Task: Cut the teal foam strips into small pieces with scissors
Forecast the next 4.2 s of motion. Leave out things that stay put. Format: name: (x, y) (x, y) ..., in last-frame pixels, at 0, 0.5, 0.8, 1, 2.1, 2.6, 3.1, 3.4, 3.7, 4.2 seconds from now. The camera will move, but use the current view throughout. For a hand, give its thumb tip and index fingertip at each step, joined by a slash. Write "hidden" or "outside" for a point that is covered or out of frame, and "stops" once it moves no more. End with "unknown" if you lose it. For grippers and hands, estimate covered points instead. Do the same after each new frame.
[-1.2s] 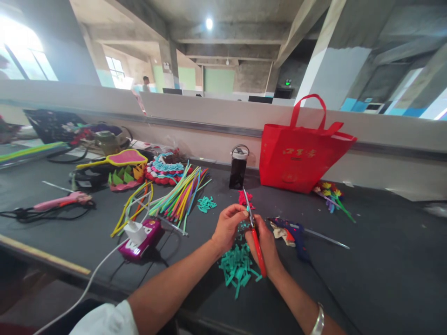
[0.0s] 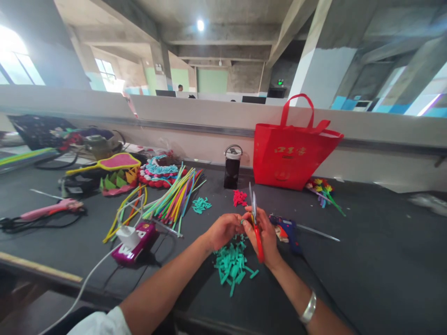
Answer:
red and yellow scissors: (256, 224) (258, 220) (260, 219) (247, 225) (244, 224) stops
short teal foam piece: (242, 220) (245, 216) (244, 213) (234, 204) (237, 208) (238, 209) (238, 209) (240, 209) (235, 203) (233, 206)
left hand: (240, 224)/(242, 225) (243, 222)/(245, 221) (243, 216)/(242, 216) (233, 206)/(233, 207) (237, 208)/(237, 210) (238, 210)/(237, 212) (238, 211)/(237, 212) (239, 212)/(238, 213) (234, 206)/(234, 209) (234, 206)/(234, 208)

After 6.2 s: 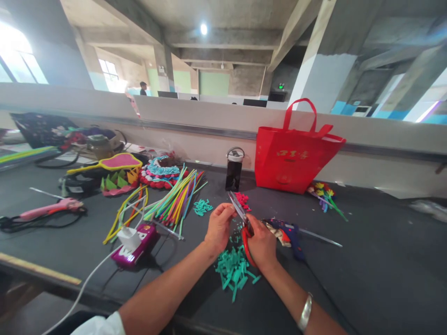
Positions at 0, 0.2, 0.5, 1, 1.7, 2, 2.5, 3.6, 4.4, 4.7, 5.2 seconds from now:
red and yellow scissors: (246, 225) (246, 224) (257, 220) (256, 221) (257, 220) (260, 220) (247, 223) (246, 226) (249, 225) (245, 226) (245, 226)
short teal foam piece: (234, 207) (235, 207) (221, 197) hidden hidden hidden hidden hidden hidden hidden hidden
short teal foam piece: hidden hidden hidden hidden hidden (246, 231) (234, 202) stops
left hand: (234, 208)/(234, 211) (235, 209)/(235, 212) (220, 201)/(219, 202) (205, 201)/(207, 198) (243, 250)/(249, 250) (247, 233)/(248, 234) (235, 207)/(233, 204) stops
right hand: (249, 229)/(245, 216) (248, 228)/(244, 217) (254, 220)/(255, 217) (252, 220)/(254, 217) (254, 220)/(256, 215) (257, 218)/(256, 213) (251, 226)/(246, 209) (249, 229)/(244, 212) (250, 227)/(247, 215) (247, 230)/(243, 216) (247, 229)/(243, 218)

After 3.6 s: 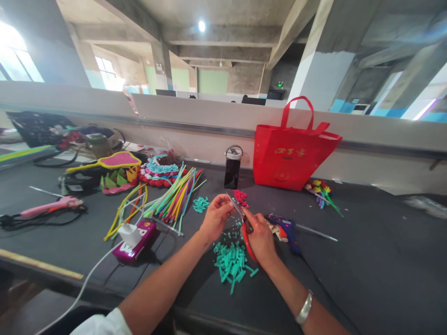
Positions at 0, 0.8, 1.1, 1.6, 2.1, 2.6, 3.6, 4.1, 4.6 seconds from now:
red and yellow scissors: (244, 222) (247, 221) (244, 222) (243, 222) (243, 223) (247, 220) (255, 222) stops
short teal foam piece: (233, 200) (233, 201) (232, 202) (233, 202) (232, 201) (232, 201) (246, 210) hidden hidden
left hand: (234, 205)/(229, 201) (234, 206)/(230, 201) (234, 205)/(230, 201) (234, 205)/(230, 201) (234, 204)/(230, 200) (233, 204)/(229, 200) (246, 223)/(245, 212) (240, 213)/(239, 207) (228, 245)/(227, 244)
right hand: (247, 225)/(242, 209) (248, 223)/(245, 211) (245, 226)/(241, 212) (245, 225)/(241, 214) (246, 226)/(241, 215) (245, 222)/(244, 214) (248, 221)/(246, 219) stops

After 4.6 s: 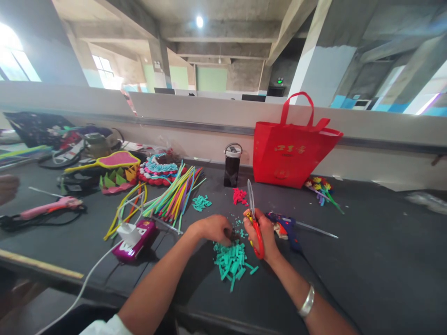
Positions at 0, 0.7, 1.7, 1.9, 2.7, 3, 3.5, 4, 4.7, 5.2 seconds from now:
red and yellow scissors: (254, 220) (255, 220) (257, 216) (260, 215) (256, 218) (253, 220) (257, 216) (263, 214) (257, 217) (256, 218)
short teal foam piece: hidden (243, 212) (246, 210) (243, 209) (242, 213) (242, 218) (242, 207) (246, 213) (246, 215) (236, 202)
left hand: (228, 243)/(227, 242) (242, 213)/(240, 213) (244, 210)/(243, 210) (243, 212)/(242, 211) (240, 205)/(239, 218) (241, 219)/(239, 220) (241, 210)/(240, 211) (244, 216)/(242, 219) (245, 218)/(243, 220) (236, 206)/(235, 207)
right hand: (246, 219)/(245, 216) (246, 218)/(245, 217) (248, 214)/(246, 215) (252, 212)/(248, 214) (247, 217)/(246, 218) (248, 219)/(246, 217) (247, 215)/(248, 209) (252, 212)/(250, 212) (247, 216)/(246, 217) (248, 218)/(247, 208)

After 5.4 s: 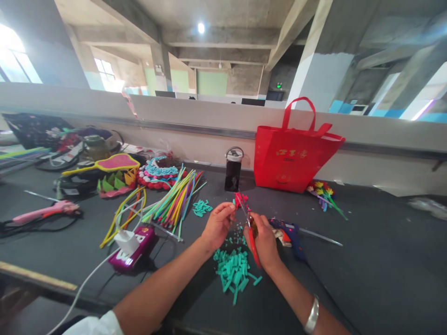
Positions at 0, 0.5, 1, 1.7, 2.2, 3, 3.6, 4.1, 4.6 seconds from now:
red and yellow scissors: (249, 226) (246, 225) (246, 224) (248, 224) (245, 226) (259, 222) (264, 221) (264, 220) (247, 225)
short teal foam piece: (234, 203) (236, 208) (237, 208) (236, 205) (237, 208) (246, 220) (248, 224) (246, 216) (235, 205)
left hand: (234, 207)/(234, 209) (237, 209)/(236, 212) (237, 209)/(237, 212) (236, 209)/(236, 212) (236, 209)/(237, 212) (244, 224)/(244, 226) (247, 223)/(247, 227) (245, 221)/(244, 220) (238, 209)/(237, 210)

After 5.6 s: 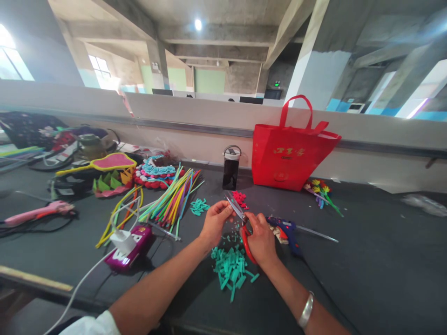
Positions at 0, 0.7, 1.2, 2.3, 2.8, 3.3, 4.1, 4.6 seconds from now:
red and yellow scissors: (244, 223) (244, 222) (247, 221) (243, 225) (243, 225) (256, 221) stops
short teal foam piece: (230, 205) (232, 206) (232, 203) (233, 206) (233, 205) (244, 215) (243, 220) (244, 222)
left hand: (235, 207)/(233, 211) (236, 210)/(234, 213) (233, 207)/(233, 210) (235, 208)/(234, 211) (235, 209)/(234, 211) (245, 219)/(243, 223) (242, 221)/(242, 224) (242, 225)/(242, 226)

